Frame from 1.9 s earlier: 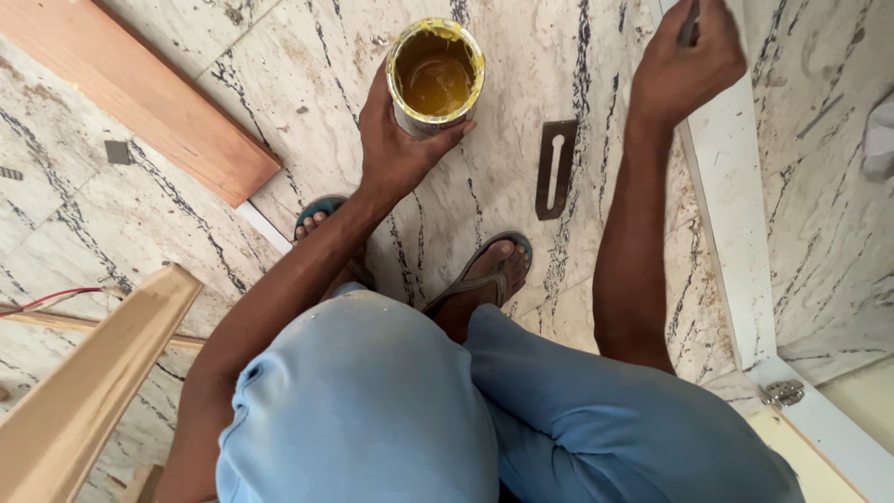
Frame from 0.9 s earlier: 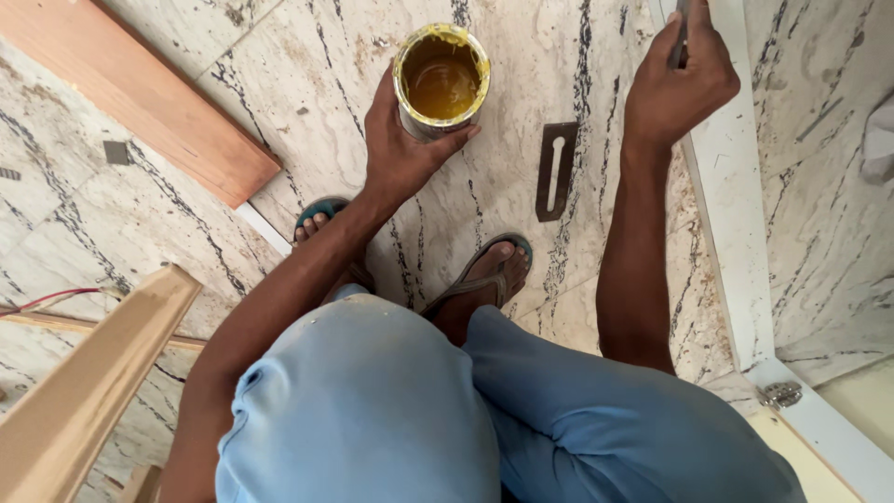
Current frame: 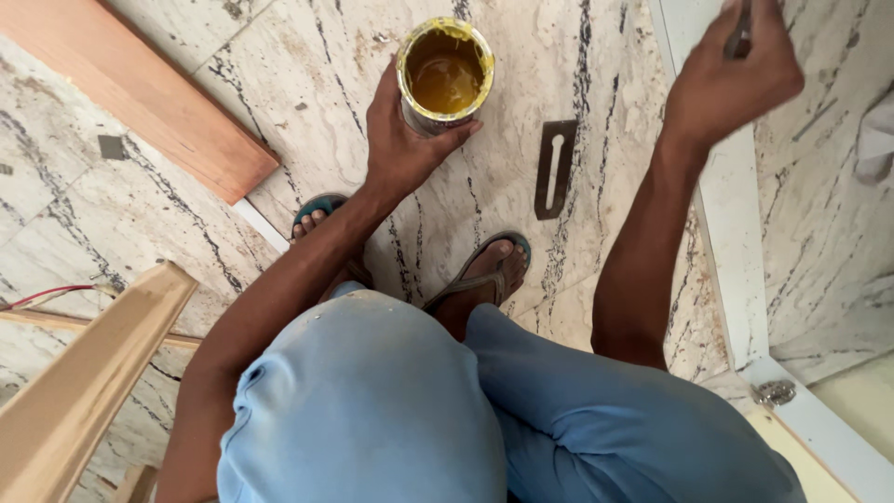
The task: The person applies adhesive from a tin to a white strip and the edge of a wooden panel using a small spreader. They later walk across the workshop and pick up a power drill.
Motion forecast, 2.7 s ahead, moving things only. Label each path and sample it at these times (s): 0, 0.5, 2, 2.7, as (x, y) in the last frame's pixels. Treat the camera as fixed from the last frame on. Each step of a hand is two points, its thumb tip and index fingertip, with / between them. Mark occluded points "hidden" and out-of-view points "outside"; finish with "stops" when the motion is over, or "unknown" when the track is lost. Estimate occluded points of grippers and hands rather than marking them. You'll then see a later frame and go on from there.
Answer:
small white spreader strip: (740, 25) (697, 40) (651, 33) (646, 28)
right hand: outside (705, 14)/outside (657, 6)/(641, 33) outside/(636, 29)

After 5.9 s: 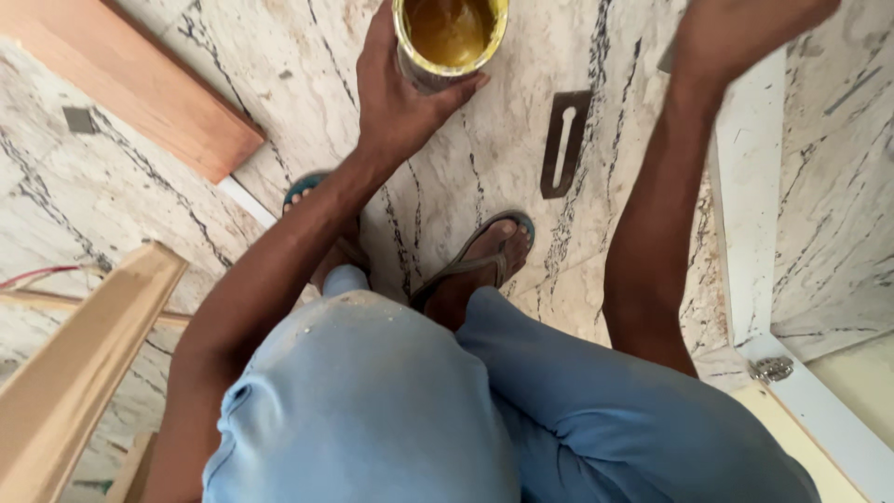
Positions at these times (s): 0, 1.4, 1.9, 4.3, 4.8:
red adhesive tin: (448, 35) (433, 30) (439, 33) (426, 37) (421, 37)
left hand: (482, 84)/outside (472, 92)/outside (476, 93)/(429, 5) (460, 91)/(415, 13) (459, 92)/(413, 13)
right hand: outside/(738, 1) outside (678, 36)/(685, 17) unknown

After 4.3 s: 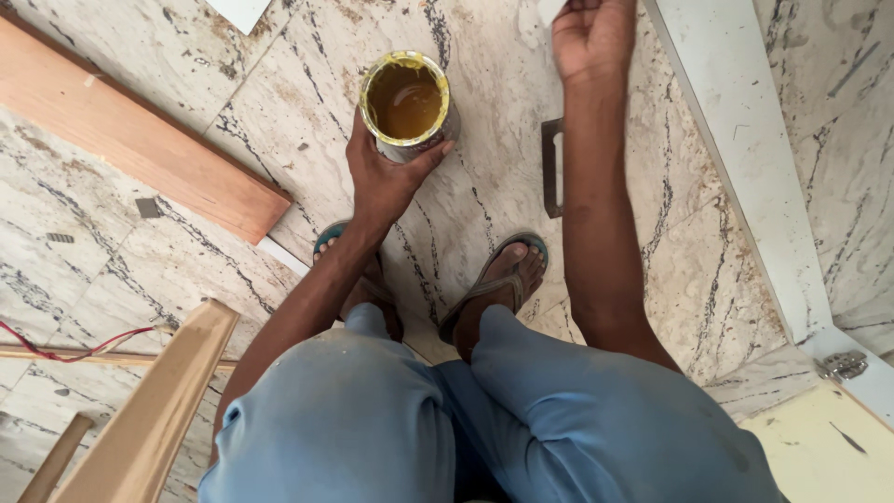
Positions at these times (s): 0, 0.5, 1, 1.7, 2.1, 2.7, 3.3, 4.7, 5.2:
red adhesive tin: (409, 106) (406, 107) (406, 108) (402, 113) (397, 113) (397, 115) (393, 118) (406, 115) (459, 139)
small white spreader strip: hidden hidden (624, 45) (549, 37) (537, 30) outside outside (605, 71) (522, 188)
left hand: (447, 145)/(397, 89) (446, 146)/(396, 89) (448, 147)/(399, 86) (442, 150)/(393, 93) (437, 151)/(388, 94) (436, 153)/(387, 97) (431, 154)/(386, 97) (448, 152)/(404, 83) (462, 166)/(431, 90)

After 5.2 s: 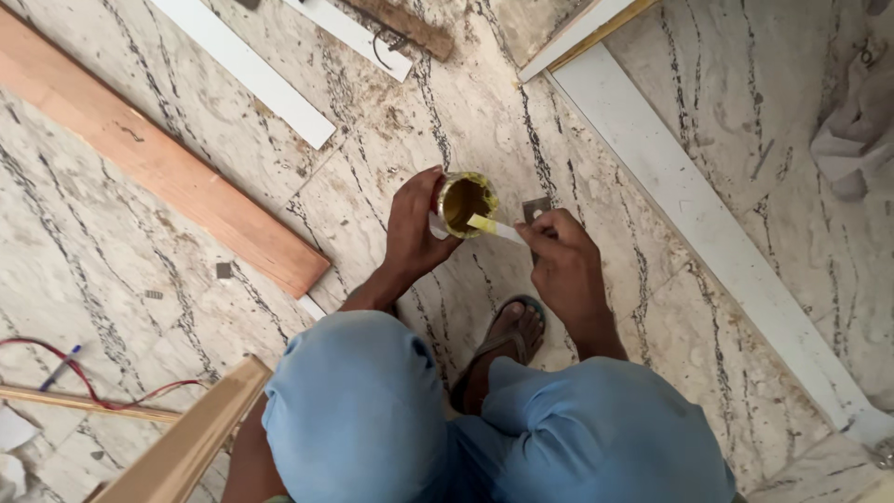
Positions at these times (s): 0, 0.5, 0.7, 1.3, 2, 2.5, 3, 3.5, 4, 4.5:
red adhesive tin: (462, 205) (481, 221) (478, 223) (450, 209) (373, 191) (368, 185) (365, 183) (364, 184) (367, 189) (374, 191)
small white spreader strip: (508, 232) (501, 232) (496, 233) (482, 221) (391, 205) (388, 197) (389, 194) (386, 195) (389, 201) (394, 206)
slotted metal plane blade: (538, 212) (538, 212) (538, 212) (538, 212) (521, 214) (505, 232) (499, 168) (512, 108) (512, 117) (529, 113)
left hand: (469, 229)/(439, 170) (477, 240)/(461, 184) (474, 242)/(459, 186) (467, 234)/(431, 177) (395, 216)/(340, 152) (391, 210)/(349, 157) (388, 210)/(351, 158) (387, 210)/(353, 164) (389, 215)/(355, 168) (392, 217)/(365, 172)
right hand: (539, 243)/(518, 226) (525, 246)/(507, 232) (513, 241)/(508, 232) (531, 226)/(578, 172) (520, 217)/(545, 201) (502, 250)/(529, 242) (508, 173)/(515, 144) (508, 131)/(519, 92) (508, 141)/(512, 100) (522, 133)/(536, 92)

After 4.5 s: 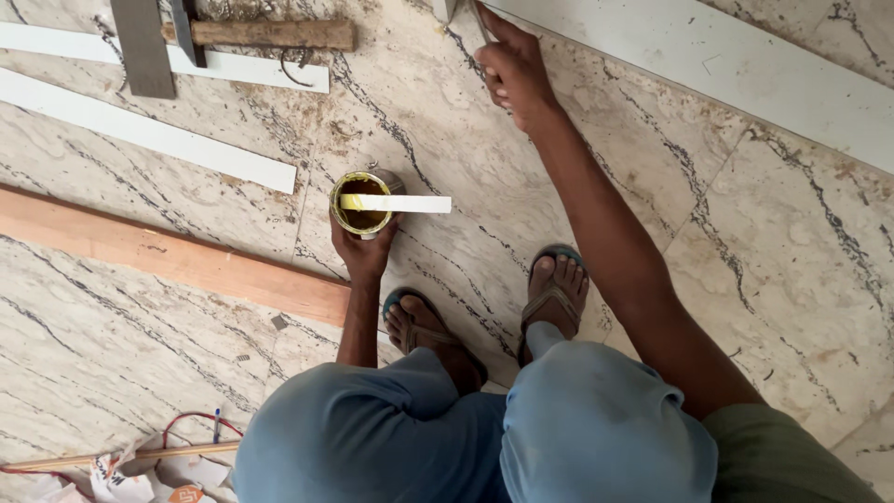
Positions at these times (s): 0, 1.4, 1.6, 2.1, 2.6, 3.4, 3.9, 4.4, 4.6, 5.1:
red adhesive tin: (366, 204) (364, 211) (365, 210) (365, 205) (369, 209) (304, 222) stops
small white spreader strip: (397, 204) (399, 205) (399, 205) (400, 201) (417, 207) (454, 199) (478, 195) stops
slotted metal plane blade: (483, 31) (472, 43) (472, 36) (456, 47) (456, 174) (480, 199) (479, 203) (483, 213) (481, 211) (480, 246)
left hand: (398, 217)/(352, 188) (399, 218)/(350, 193) (399, 218)/(351, 193) (401, 215)/(353, 189) (399, 224)/(333, 194) (425, 227)/(426, 218) (368, 188)/(380, 163) (365, 177)/(385, 157) (359, 179)/(349, 133) (353, 182)/(352, 134)
right hand: (479, 62)/(474, 6) (451, 56)/(445, 33) (449, 50)/(438, 41) (438, 77)/(442, 33) (444, 193)/(451, 131) (457, 216)/(447, 174) (470, 219)/(441, 179) (475, 227)/(437, 192) (471, 227)/(434, 192) (473, 261)/(427, 228)

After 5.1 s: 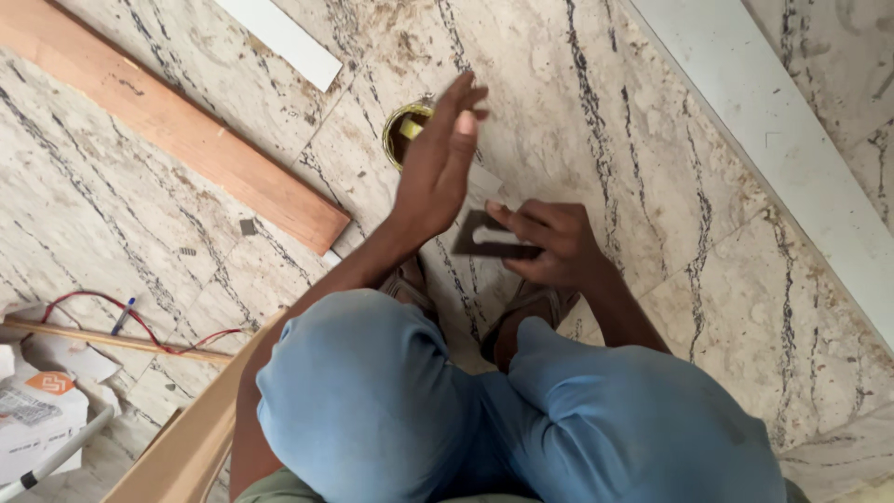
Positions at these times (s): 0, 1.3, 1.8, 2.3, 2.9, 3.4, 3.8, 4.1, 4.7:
red adhesive tin: (412, 136) (412, 136) (412, 136) (412, 136) (281, 269) outside hidden hidden hidden
small white spreader strip: (413, 130) (413, 130) (413, 130) (413, 130) (498, 466) outside outside hidden hidden
slotted metal plane blade: (497, 236) (775, 123) (735, 119) stops
left hand: (464, 119)/(469, 69) (359, 27)/(377, 43) unknown
right hand: (503, 249)/(492, 199) (797, 136)/(847, 148) (651, 82)/(670, 55) (417, 125)/(429, 187) (337, 242)/(398, 214) outside outside unknown

